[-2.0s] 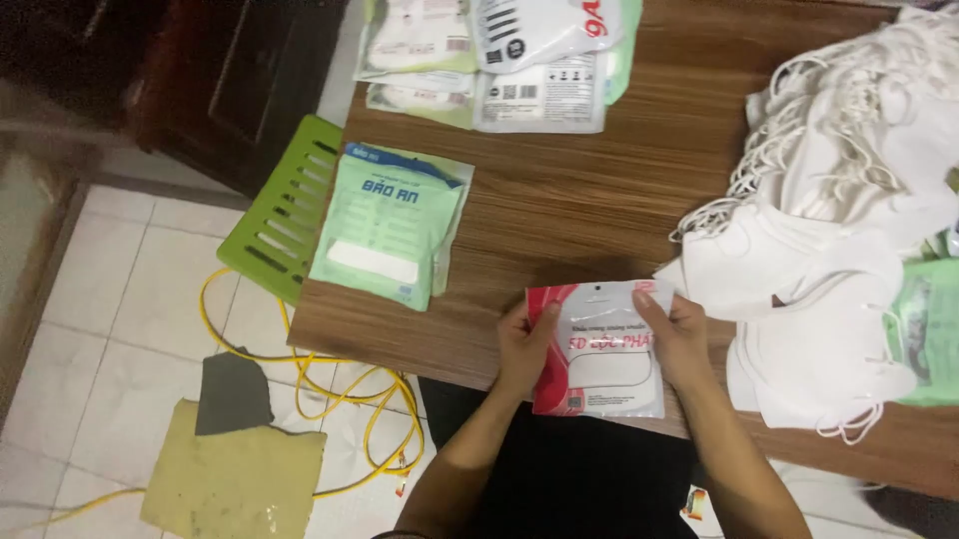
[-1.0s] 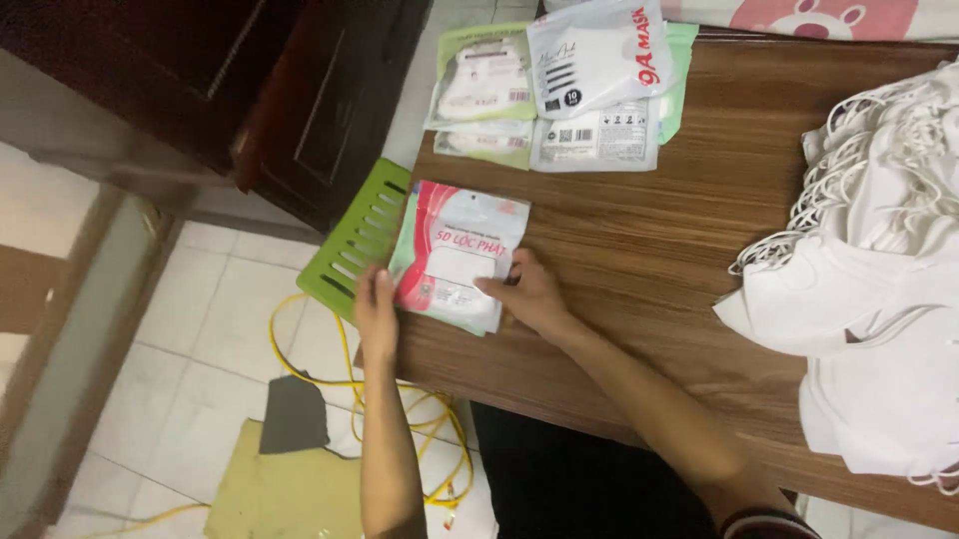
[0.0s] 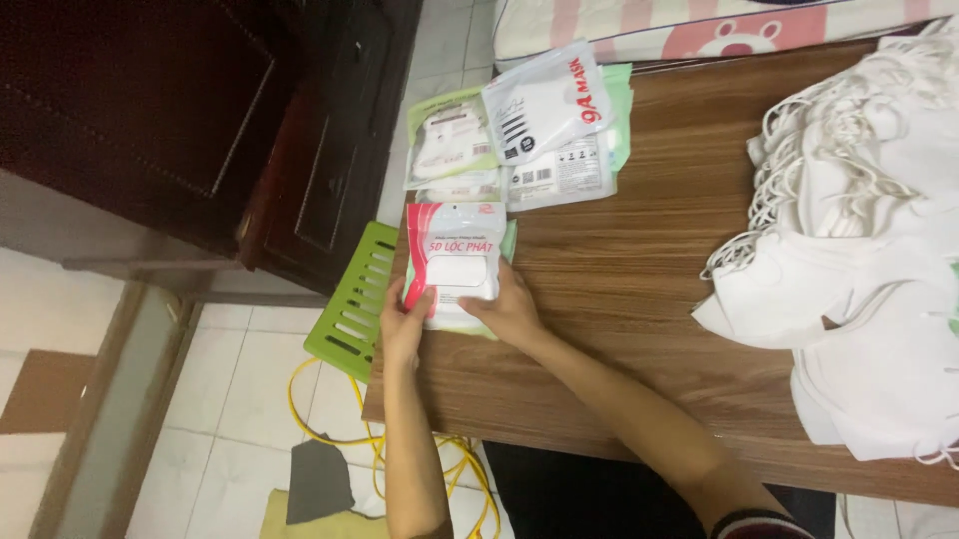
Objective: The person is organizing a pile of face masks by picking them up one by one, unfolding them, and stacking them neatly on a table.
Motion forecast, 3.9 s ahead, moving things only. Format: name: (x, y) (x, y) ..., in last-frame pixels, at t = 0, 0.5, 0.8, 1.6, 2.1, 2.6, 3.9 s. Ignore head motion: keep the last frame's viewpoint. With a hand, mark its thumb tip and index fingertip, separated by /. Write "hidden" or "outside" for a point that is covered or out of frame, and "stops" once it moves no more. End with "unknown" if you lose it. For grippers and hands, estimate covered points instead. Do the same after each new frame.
stack of green Bao An mask packages: (466, 275) (504, 265) stops
left hand: (440, 287)/(409, 276) (473, 360)/(438, 344) (632, 426)/(622, 399) (632, 422)/(631, 400) (628, 424)/(628, 410) (628, 424)/(626, 401) (661, 376)/(654, 388)
right hand: (451, 299)/(494, 250) (645, 339)/(651, 306) (843, 346)/(841, 324) (779, 325)/(761, 292) (764, 335)/(764, 303) (775, 329)/(746, 292) (664, 356)/(666, 348)

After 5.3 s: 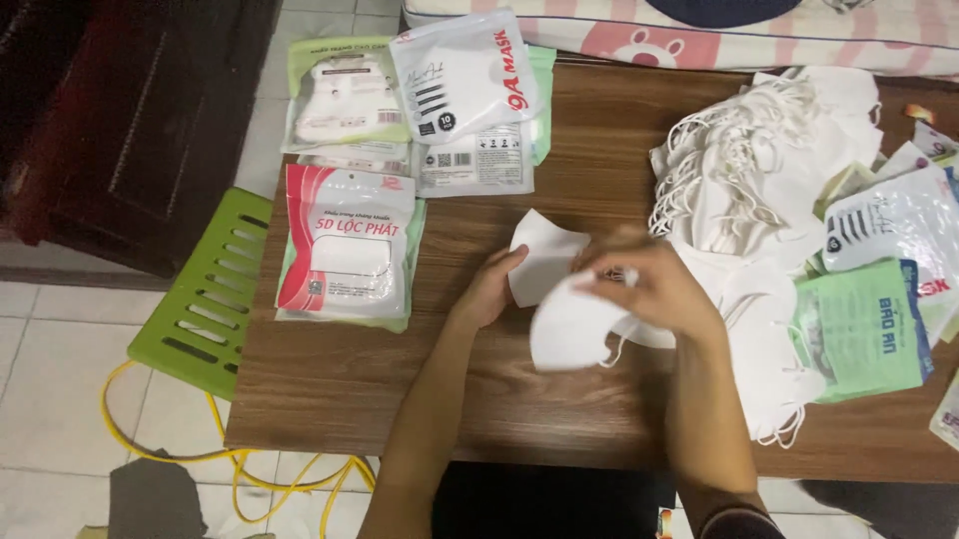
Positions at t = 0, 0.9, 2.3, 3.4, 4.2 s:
neat stack of folded white masks: (545, 258) (548, 270) (542, 258) (526, 255) (528, 253)
single folded white mask: (577, 323) (551, 273) (542, 258) hidden hidden
left hand: (528, 248)/(538, 248) (540, 262)/(545, 255) (529, 250)/(534, 252) (515, 244)/(523, 244) (502, 239)/(521, 240)
right hand: (578, 289)/(574, 281) (545, 239)/(560, 229) (556, 246)/(566, 251) (637, 309)/(664, 300) (538, 290)/(540, 277)

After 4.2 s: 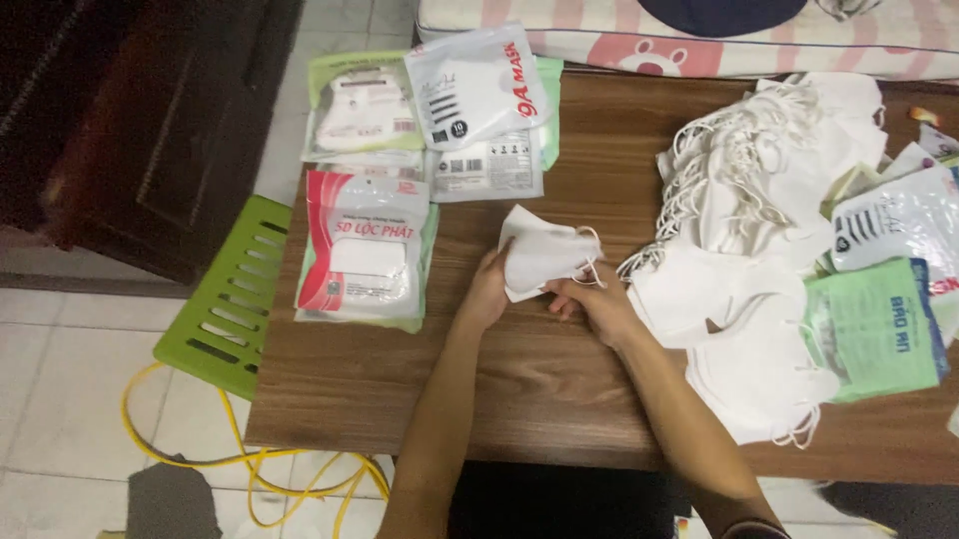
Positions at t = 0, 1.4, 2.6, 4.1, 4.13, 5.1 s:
single folded white mask: hidden hidden (695, 300) (533, 251) (533, 251) hidden
right hand: (552, 287)/(554, 276) (547, 274)/(555, 260) (692, 339)/(718, 313) (545, 274)/(554, 270) (545, 274)/(554, 270) (668, 317)/(682, 288)

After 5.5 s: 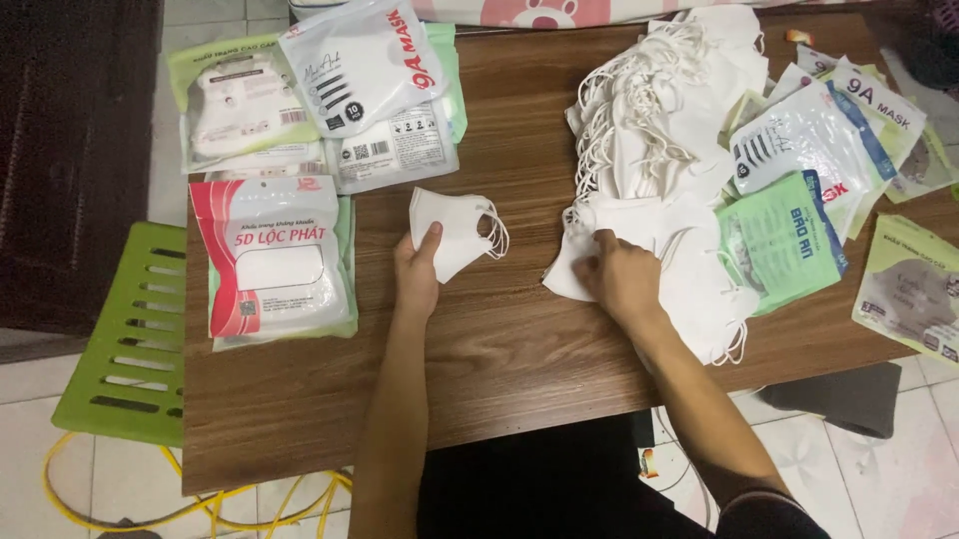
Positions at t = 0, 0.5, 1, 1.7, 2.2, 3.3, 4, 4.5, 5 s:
single folded white mask: (617, 232) (646, 225) (460, 244) (459, 233) hidden hidden hidden hidden hidden
single folded white mask: hidden hidden hidden hidden hidden (576, 283) (458, 241) (456, 235) hidden
right hand: (590, 267)/(600, 243) (667, 250)/(674, 243) (476, 263)/(488, 257) (472, 247)/(484, 256) (512, 252)/(522, 236) (606, 291)/(610, 287) (464, 264)/(475, 266) (474, 270)/(483, 265) (592, 267)/(595, 236)

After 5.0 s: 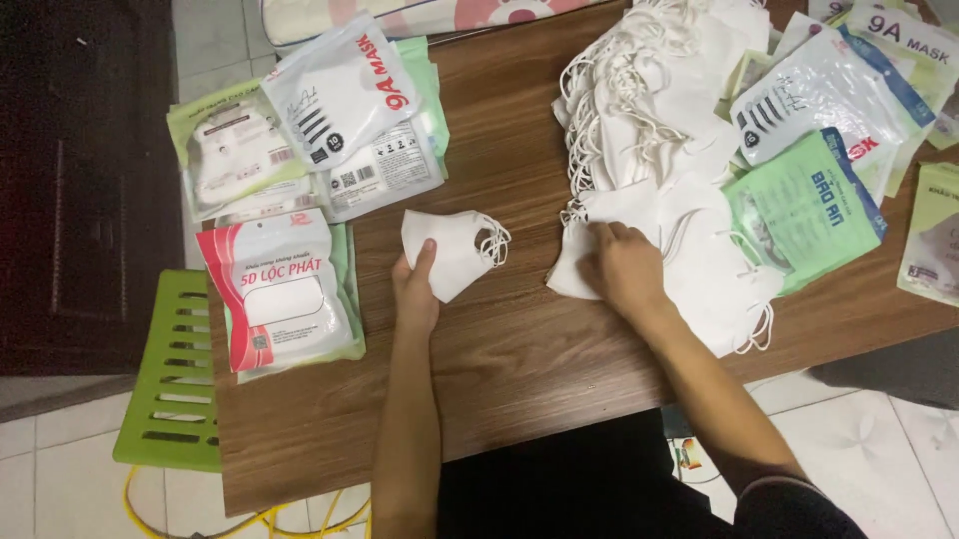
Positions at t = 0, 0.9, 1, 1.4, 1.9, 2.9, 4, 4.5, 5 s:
small pile of folded white masks: (595, 252) (595, 252) (595, 252) (595, 252) (595, 252) (560, 269) stops
single folded white mask: hidden hidden hidden hidden hidden hidden (573, 269) (475, 264) (459, 255)
right hand: (593, 263)/(593, 231) (475, 278)/(482, 269) (470, 280)/(482, 271) (471, 281)/(480, 273) (626, 302)/(613, 272) (555, 271)/(540, 237) (603, 273)/(600, 252) (485, 278)/(493, 279) (466, 262)/(481, 272)

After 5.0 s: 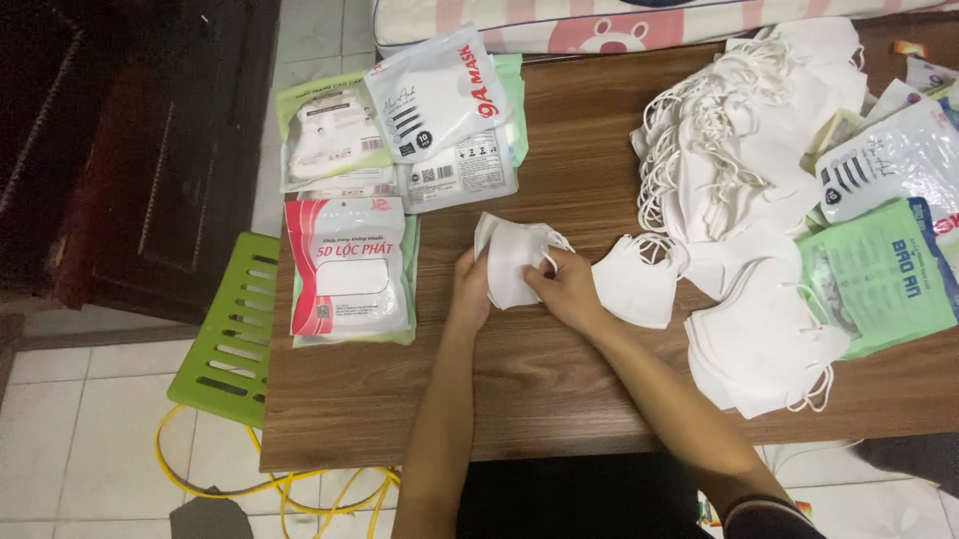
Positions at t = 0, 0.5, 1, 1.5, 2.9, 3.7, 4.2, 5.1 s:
neat stack of folded white masks: (515, 259) (514, 258) (521, 261) (520, 260) (521, 262) (522, 263) (518, 252) (538, 283)
single folded white mask: hidden hidden (631, 285) (652, 308) hidden hidden hidden hidden
single folded white mask: hidden hidden hidden hidden (638, 300) (649, 305) (552, 302) hidden
left hand: (493, 241)/(506, 239) (509, 239)/(512, 241) (509, 243)/(512, 241) (507, 244)/(510, 247) (507, 242)/(511, 245) (507, 242)/(512, 242) (502, 243)/(510, 246) (550, 287)/(547, 261)
right hand: (526, 270)/(540, 281) (546, 261)/(549, 258) (623, 262)/(624, 245) (689, 291)/(678, 281) (644, 282)/(640, 258) (669, 294)/(666, 274) (571, 291)/(575, 280) (570, 297)/(541, 241)

